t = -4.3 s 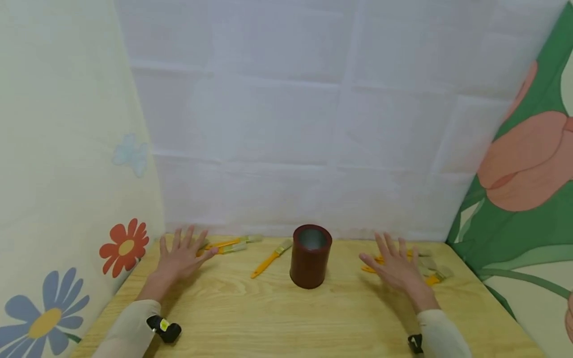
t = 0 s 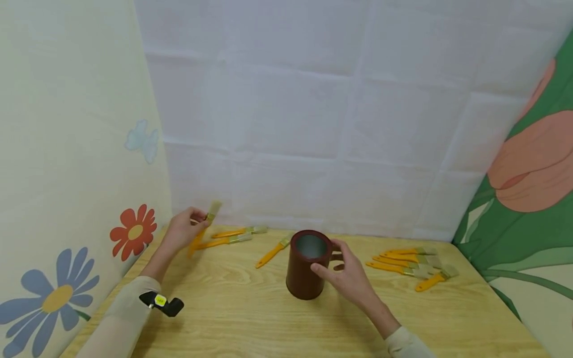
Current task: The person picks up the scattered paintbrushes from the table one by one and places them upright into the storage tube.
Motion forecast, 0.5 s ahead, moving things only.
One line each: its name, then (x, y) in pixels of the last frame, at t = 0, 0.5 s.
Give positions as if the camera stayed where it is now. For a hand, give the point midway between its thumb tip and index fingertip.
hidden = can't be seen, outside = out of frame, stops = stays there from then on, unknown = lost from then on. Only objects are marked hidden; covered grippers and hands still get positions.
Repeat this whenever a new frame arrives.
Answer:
yellow-handled paintbrush: (203, 229) (224, 214)
left hand: (198, 219) (212, 209)

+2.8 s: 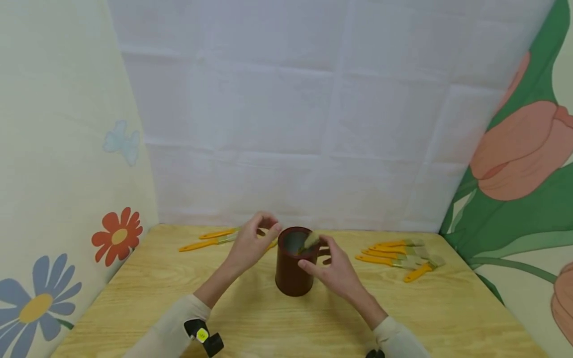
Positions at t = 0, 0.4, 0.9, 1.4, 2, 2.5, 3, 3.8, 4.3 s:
yellow-handled paintbrush: (210, 242) (210, 242) (210, 242) (213, 241) (214, 241) (217, 244) (218, 244) (235, 228) (255, 224)
left hand: (270, 225) (254, 220) (230, 233) (210, 239) (208, 242) (208, 247) (209, 247) (233, 223) (251, 220)

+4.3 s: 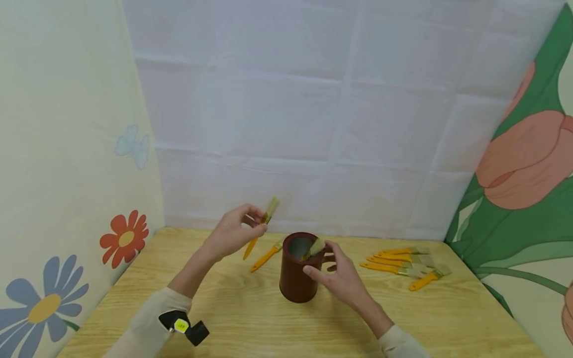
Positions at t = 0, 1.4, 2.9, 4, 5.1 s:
yellow-handled paintbrush: (261, 228) (293, 243) (305, 246) stops
yellow-handled paintbrush: (268, 256) (268, 256) (268, 256) (257, 259) (257, 258)
left hand: (256, 224) (283, 240) (258, 243) (235, 267) (254, 258)

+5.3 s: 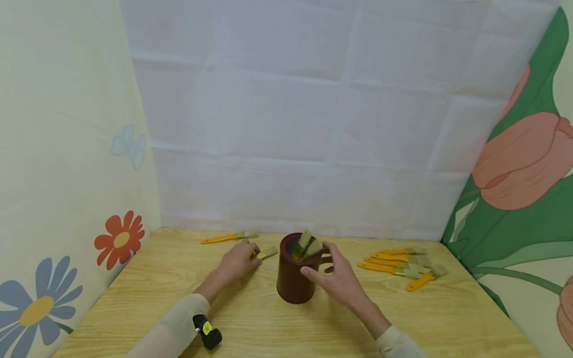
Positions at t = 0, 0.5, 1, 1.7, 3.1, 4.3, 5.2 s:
yellow-handled paintbrush: (255, 259) (256, 256) (262, 244) (266, 230) (288, 238) (297, 252) (297, 252)
left hand: (251, 259) (251, 255) (257, 243) (263, 222) (279, 231) (258, 223) (238, 236)

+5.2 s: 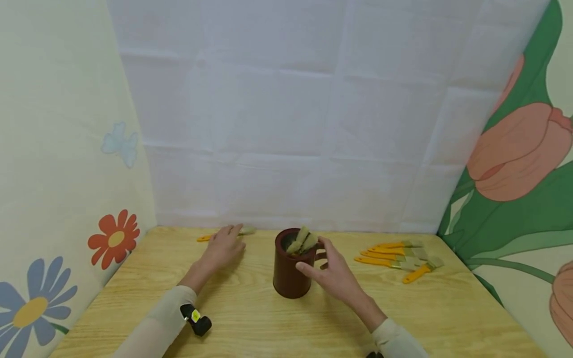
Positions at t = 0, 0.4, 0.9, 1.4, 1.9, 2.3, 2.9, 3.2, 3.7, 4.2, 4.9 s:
yellow-handled paintbrush: (227, 235) (227, 235) (229, 237) (239, 236) (236, 236) (236, 237) (242, 229) (251, 229) (277, 219) (285, 216) (289, 229)
left hand: (234, 233) (233, 236) (229, 235) (231, 237) (229, 237) (230, 236) (237, 226) (249, 219) (271, 209) (276, 207) (279, 222)

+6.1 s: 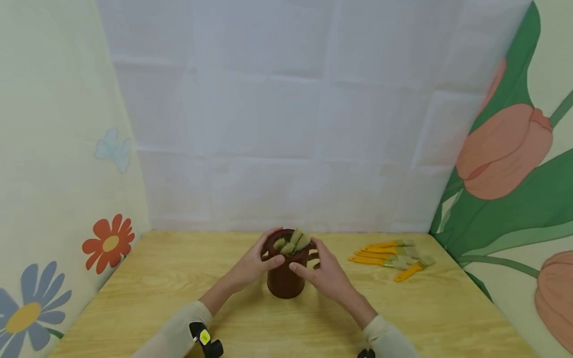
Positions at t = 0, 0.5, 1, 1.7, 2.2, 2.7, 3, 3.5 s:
right hand: (290, 248) (290, 249) (315, 250) (358, 245) (386, 243) (409, 254) (416, 266) (413, 265)

